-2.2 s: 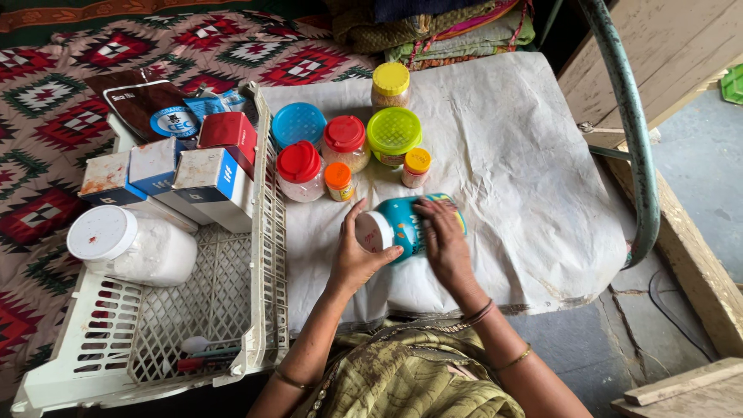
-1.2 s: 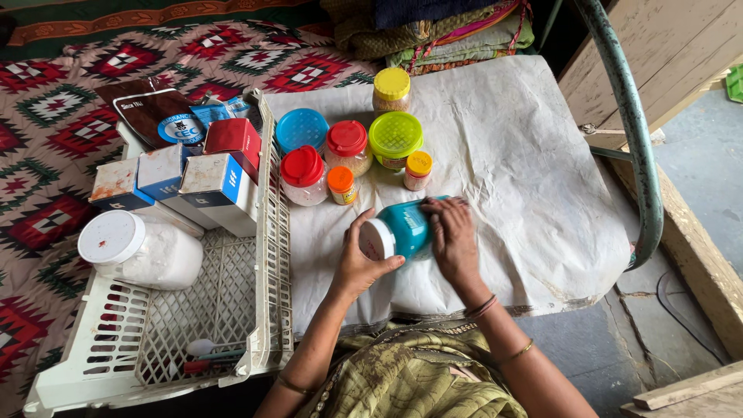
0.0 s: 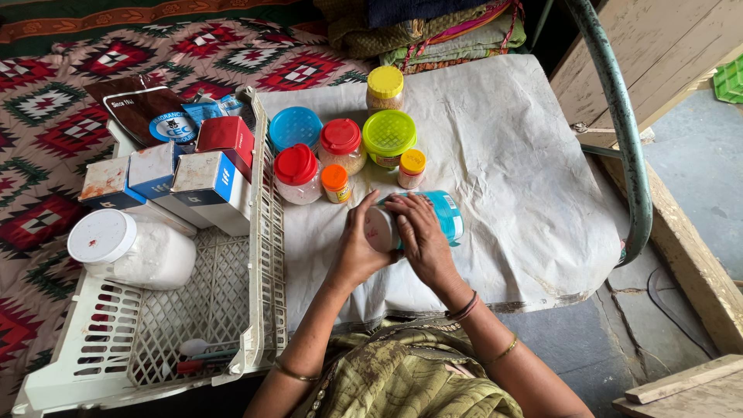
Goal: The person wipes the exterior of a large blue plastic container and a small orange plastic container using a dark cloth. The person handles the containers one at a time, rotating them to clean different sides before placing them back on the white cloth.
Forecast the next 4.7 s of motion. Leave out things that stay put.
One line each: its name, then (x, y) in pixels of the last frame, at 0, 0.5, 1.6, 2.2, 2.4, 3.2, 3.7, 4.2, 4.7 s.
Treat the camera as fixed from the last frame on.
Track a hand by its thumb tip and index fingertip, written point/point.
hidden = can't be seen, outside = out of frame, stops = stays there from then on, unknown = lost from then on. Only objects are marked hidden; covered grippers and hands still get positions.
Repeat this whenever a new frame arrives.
large blue jar with white lid: (423, 219) (400, 220) (415, 214) (422, 205) (412, 206) (400, 209) (403, 206) (403, 208) (400, 212)
dark reddish patterned cloth: (397, 207) hidden hidden (453, 231) (447, 189) (420, 197) (425, 200) (433, 202) (438, 196)
left hand: (402, 253)/(372, 192) (396, 256)/(364, 197) (407, 250)/(375, 184) (443, 228)/(388, 167) (431, 225)/(380, 168) (418, 222)/(374, 174) (415, 219)/(379, 175) (424, 231)/(374, 177) (425, 236)/(377, 177)
right hand: (401, 220)/(392, 206) (437, 196)/(428, 188) (461, 190)/(449, 185) (466, 206)/(452, 194) (458, 208)/(448, 189) (392, 219)/(380, 196) (397, 223)/(387, 199) (411, 227)/(401, 201) (416, 218)/(409, 191)

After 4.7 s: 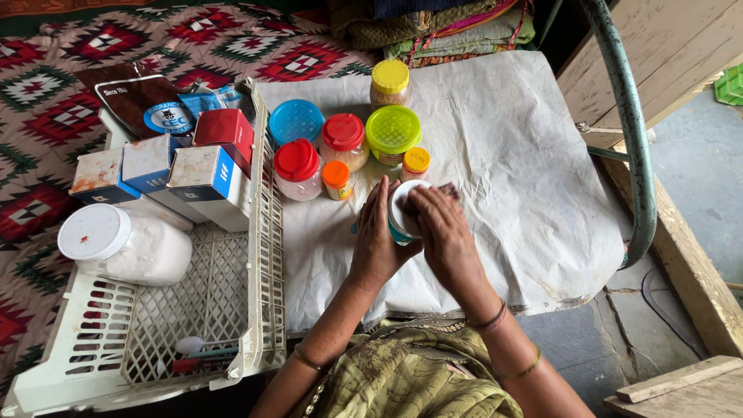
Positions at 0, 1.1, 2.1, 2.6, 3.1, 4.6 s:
large blue jar with white lid: (404, 212) (400, 214) (401, 213) (402, 210) (396, 204) (382, 205)
dark reddish patterned cloth: (443, 197) (431, 180) (403, 186) (419, 199) (415, 218) (415, 223)
left hand: (428, 237)/(381, 176) (422, 226)/(389, 181) (427, 239)/(380, 176) (425, 232)/(373, 172) (409, 228)/(370, 171) (389, 238)/(352, 177)
right hand: (421, 219)/(413, 192) (402, 206)/(398, 174) (412, 200)/(403, 170) (433, 214)/(428, 200) (422, 250)/(405, 226) (434, 244)/(430, 200)

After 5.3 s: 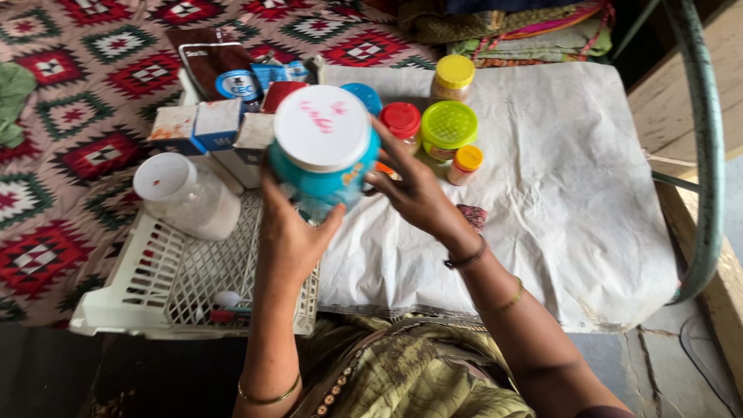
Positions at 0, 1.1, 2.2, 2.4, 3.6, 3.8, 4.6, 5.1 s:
large blue jar with white lid: (323, 153) (239, 198) (264, 196) stops
small jar with orange lid: (384, 171) (384, 171) (384, 171) (384, 171) hidden hidden (425, 214) (424, 219)
dark reddish patterned cloth: (470, 217) (470, 217) (470, 217) (470, 217) (425, 212) (427, 205) (423, 218) (435, 219)
left hand: (343, 206)/(262, 154) (266, 237)/(206, 223) (280, 231)/(234, 198) (288, 215)/(245, 178) (425, 233)/(423, 210) (430, 235)/(420, 207) stops
right hand: (369, 180)/(375, 121) (274, 217)/(277, 188) (286, 211)/(274, 165) (341, 206)/(339, 182) (421, 238)/(412, 227) (423, 227)/(420, 214) (424, 240)/(419, 228) (436, 237)/(429, 223)

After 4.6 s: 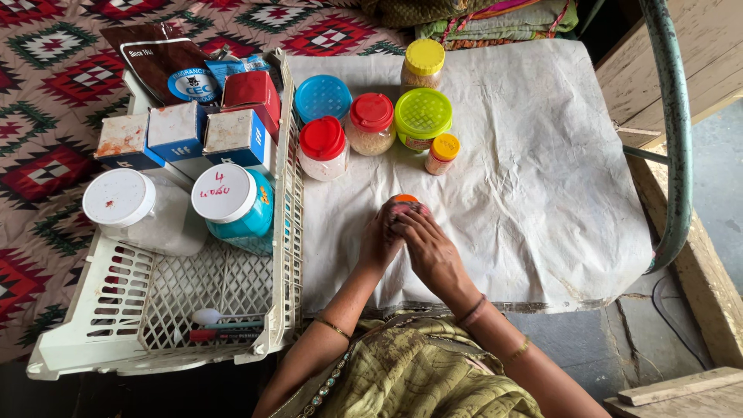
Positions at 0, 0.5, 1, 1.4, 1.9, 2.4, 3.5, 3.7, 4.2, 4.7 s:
small jar with orange lid: (403, 208) (402, 213) (403, 220) (397, 216) (400, 206) (403, 197) (400, 188) (399, 195) (388, 199) (388, 207)
dark reddish patterned cloth: (403, 215) (415, 215) (408, 202) (398, 195) (397, 193) (393, 199) (407, 218) (430, 202) (413, 208) (412, 203)
left hand: (410, 227)/(397, 201) (412, 229)/(392, 199) (412, 227)/(393, 200) (406, 223)/(396, 207) (403, 219)/(398, 204) (402, 217)/(394, 196) (404, 212)/(384, 180) (410, 217)/(377, 179) (403, 213)/(375, 186) (401, 217)/(374, 190)
right hand: (406, 237)/(399, 225) (418, 232)/(409, 218) (417, 224)/(407, 207) (402, 215)/(395, 195) (403, 210)/(396, 194) (404, 221)/(395, 203) (424, 227)/(417, 212) (430, 213)/(431, 201) (413, 216)/(413, 202) (418, 218)/(415, 202)

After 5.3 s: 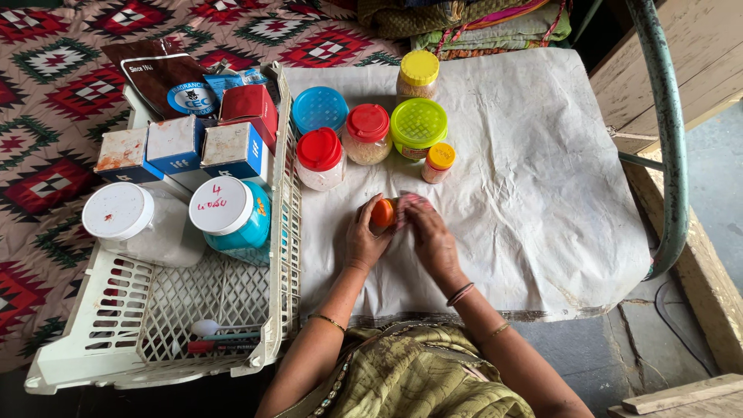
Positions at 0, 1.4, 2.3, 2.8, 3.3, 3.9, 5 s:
small jar with orange lid: (389, 214) (387, 216) (402, 212) stops
dark reddish patterned cloth: (409, 208) (404, 207) (425, 205) (393, 215) (408, 207) (440, 215) (420, 201)
right hand: (412, 221)/(408, 205) (411, 221)/(402, 205) (436, 216)/(428, 197) (411, 234)/(397, 210) (419, 211)/(404, 192) (447, 223)/(442, 209) (427, 204)/(416, 190)

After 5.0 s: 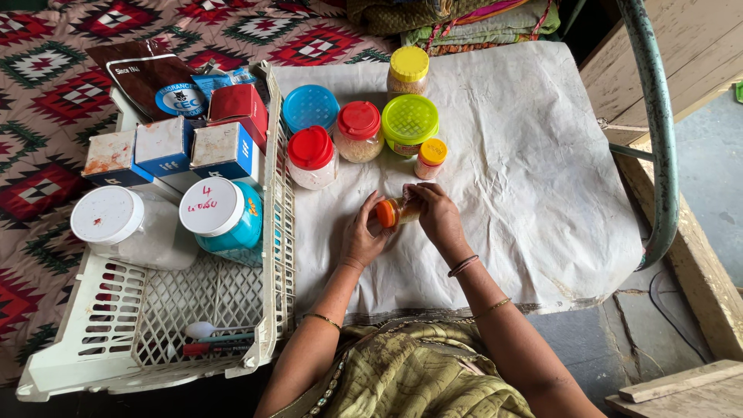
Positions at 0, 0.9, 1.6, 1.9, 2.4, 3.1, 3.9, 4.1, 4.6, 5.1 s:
dark reddish patterned cloth: (413, 197) (382, 213) (432, 195) (377, 211) (411, 192) (433, 197) (402, 199) (412, 198) (431, 219) (445, 205)
left hand: (397, 228)/(375, 190) (391, 222)/(376, 196) (395, 225)/(381, 197) (393, 227)/(364, 190) (394, 227)/(386, 201) (397, 228)/(377, 197) (400, 229)/(374, 196) (399, 228)/(376, 196) (397, 229)/(386, 201) (396, 226)/(379, 198)
right hand: (421, 200)/(409, 186) (399, 231)/(386, 208) (434, 211)/(427, 193) (397, 226)/(381, 205) (422, 202)/(412, 182) (439, 209)/(432, 195) (410, 204)/(400, 193) (417, 201)/(409, 188) (436, 215)/(430, 206) (456, 204)/(449, 196)

